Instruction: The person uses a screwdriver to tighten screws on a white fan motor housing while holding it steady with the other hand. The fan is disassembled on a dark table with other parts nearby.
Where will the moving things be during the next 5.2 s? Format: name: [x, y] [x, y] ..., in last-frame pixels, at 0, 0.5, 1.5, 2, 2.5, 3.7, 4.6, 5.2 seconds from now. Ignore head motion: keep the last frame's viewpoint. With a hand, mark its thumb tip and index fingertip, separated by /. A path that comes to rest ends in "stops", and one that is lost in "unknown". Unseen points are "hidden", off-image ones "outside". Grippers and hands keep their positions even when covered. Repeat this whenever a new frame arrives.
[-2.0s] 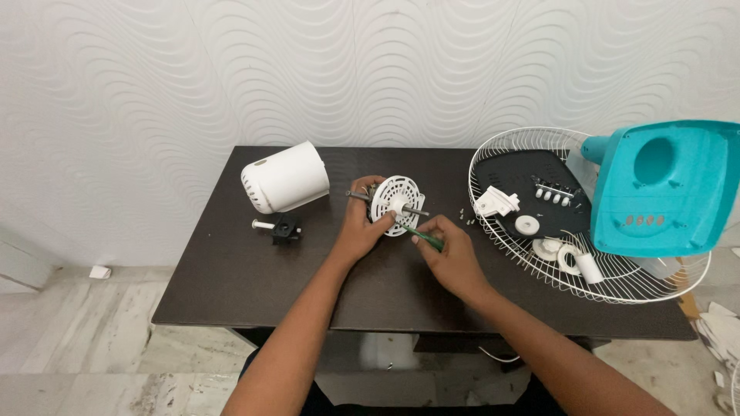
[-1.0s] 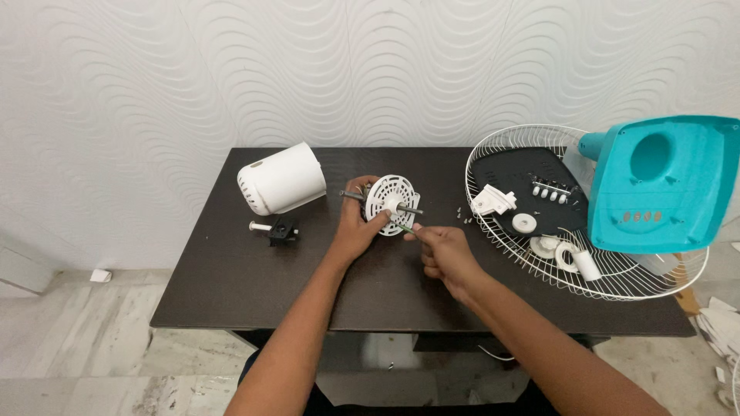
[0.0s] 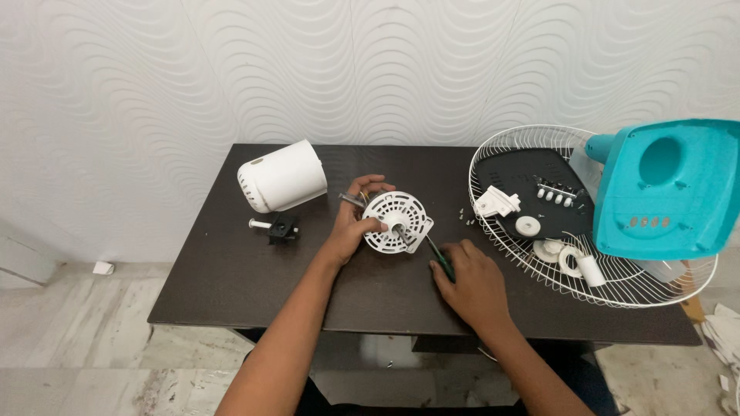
fan motor with round white vented cover: [393, 221] [378, 202] [378, 202] [367, 194] [378, 215] [389, 203] [394, 211] [392, 213]
small metal screw: hidden hidden hidden [453, 209] [424, 232] hidden hidden hidden
left hand: [381, 229]/[383, 179] [368, 207]/[362, 171] [364, 207]/[360, 167] [346, 183]/[369, 180] [358, 188]/[381, 181] [374, 198]/[379, 178] [387, 221]/[386, 189] [387, 223]/[383, 189]
right hand: [432, 264]/[445, 254] [471, 214]/[472, 204] [452, 191]/[439, 179] [464, 212]/[462, 195] [437, 243]/[426, 236] [393, 240]/[404, 174] [405, 249]/[405, 180] [401, 252]/[402, 182]

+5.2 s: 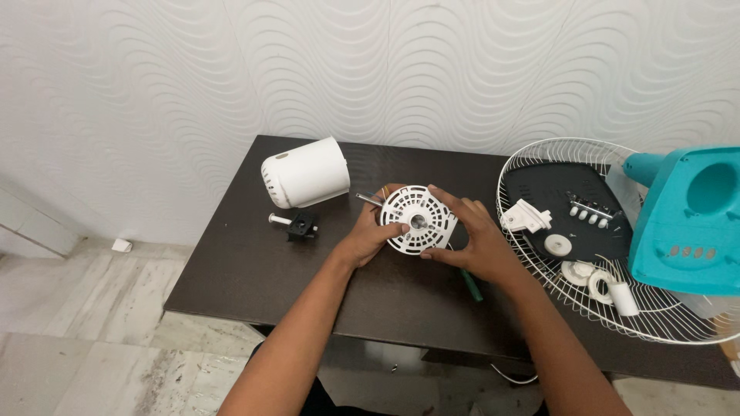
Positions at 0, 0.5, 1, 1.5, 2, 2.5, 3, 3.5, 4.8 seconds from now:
fan motor with round white vented cover: [416, 220] [401, 205] [397, 202] [397, 202] [403, 197] [400, 197] [400, 199] [401, 201] [410, 212]
small metal screw: hidden hidden hidden [447, 234] [452, 226] [448, 240] [447, 238] [444, 237] [432, 218]
left hand: [410, 229]/[409, 194] [393, 215]/[389, 182] [389, 210]/[382, 181] [389, 211]/[382, 180] [394, 207]/[388, 179] [391, 207]/[387, 179] [393, 209]/[389, 177] [393, 211]/[389, 180] [405, 222]/[400, 187]
right hand: [423, 262]/[431, 188] [469, 236]/[455, 225] [462, 238]/[459, 219] [461, 244]/[452, 231] [459, 240]/[458, 227] [451, 243]/[453, 232] [451, 245]/[446, 232] [453, 245]/[447, 235] [437, 225]/[435, 216]

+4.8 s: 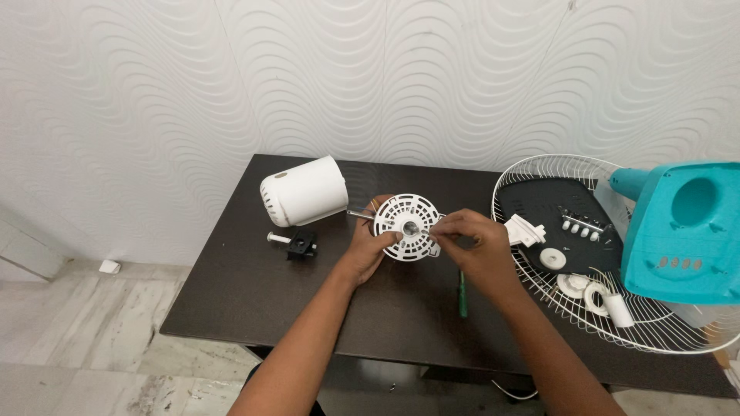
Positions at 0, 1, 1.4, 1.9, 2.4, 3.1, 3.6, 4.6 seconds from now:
fan motor with round white vented cover: [407, 226] [410, 230] [409, 230] [409, 228] [405, 225] [407, 227] [406, 227] [416, 239]
green-handled screwdriver: [462, 290] [462, 290] [462, 290] [462, 290] [469, 269] [449, 243] [446, 242] [459, 266]
left hand: [402, 237]/[396, 202] [405, 241]/[400, 205] [405, 241]/[400, 203] [404, 238]/[396, 203] [402, 236]/[393, 201] [403, 236]/[396, 201] [404, 237]/[397, 201] [409, 251]/[410, 212]
right hand: [434, 239]/[432, 231] [428, 243]/[429, 233] [428, 244]/[430, 232] [447, 245]/[463, 243] [463, 275]/[471, 268] [451, 253]/[448, 238] [449, 253]/[447, 239] [454, 272]/[458, 261]

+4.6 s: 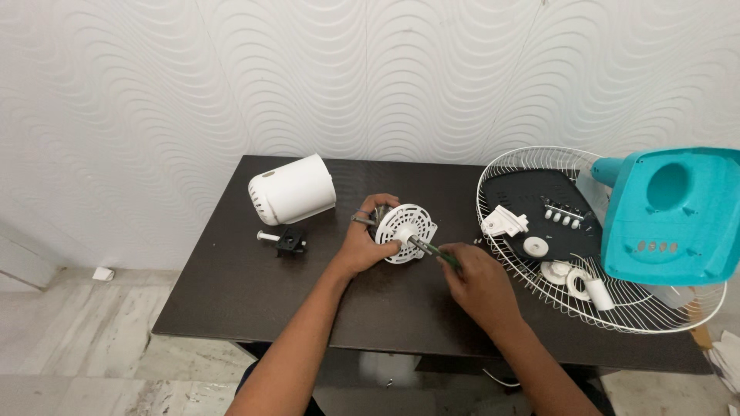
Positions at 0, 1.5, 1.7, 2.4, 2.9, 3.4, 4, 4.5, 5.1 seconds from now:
right hand: [441, 263]/[445, 252] [440, 268]/[448, 261] [438, 268]/[445, 261] [437, 268]/[444, 259] [438, 268]/[444, 254] [441, 262]/[438, 245] [438, 247]/[434, 249] [443, 264]/[441, 250] [438, 264]/[437, 253]

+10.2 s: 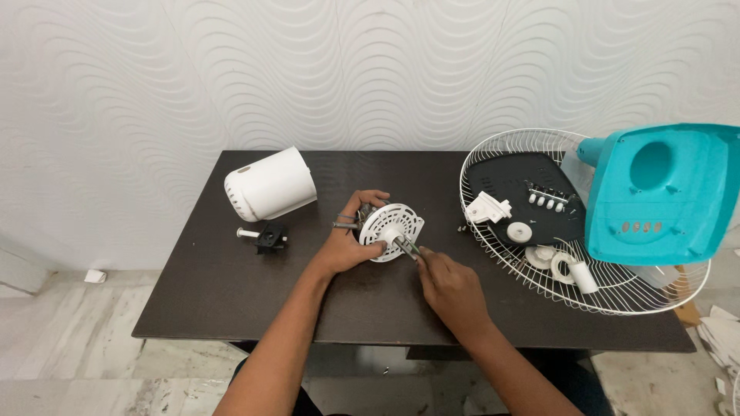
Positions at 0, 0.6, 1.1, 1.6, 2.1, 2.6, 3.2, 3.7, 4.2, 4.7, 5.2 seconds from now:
fan motor with round white vented cover: [390, 232] [389, 232] [389, 231] [391, 230] [390, 232] [388, 231] [386, 231] [388, 230] [384, 224] [374, 206] [389, 218]
green-handled screwdriver: [421, 257] [421, 257] [421, 258] [419, 253] [428, 258] [423, 258] [422, 253] [424, 252] [433, 244] [424, 259] [424, 259]
left hand: [384, 246]/[381, 207] [384, 245]/[382, 208] [385, 244]/[382, 206] [385, 245]/[388, 207] [385, 247]/[390, 212] [382, 246]/[386, 210] [382, 245]/[382, 209] [383, 245]/[384, 210] [382, 237]/[374, 202] [366, 218]/[358, 187] [384, 228]/[380, 194]
right hand: [419, 263]/[423, 252] [418, 265]/[420, 253] [418, 263]/[424, 248] [417, 263]/[419, 247] [418, 251]/[418, 252] [422, 251]/[411, 259] [422, 262]/[419, 244] [422, 248]/[414, 254] [430, 242]/[422, 242] [415, 261]/[414, 246] [415, 259]/[416, 248]

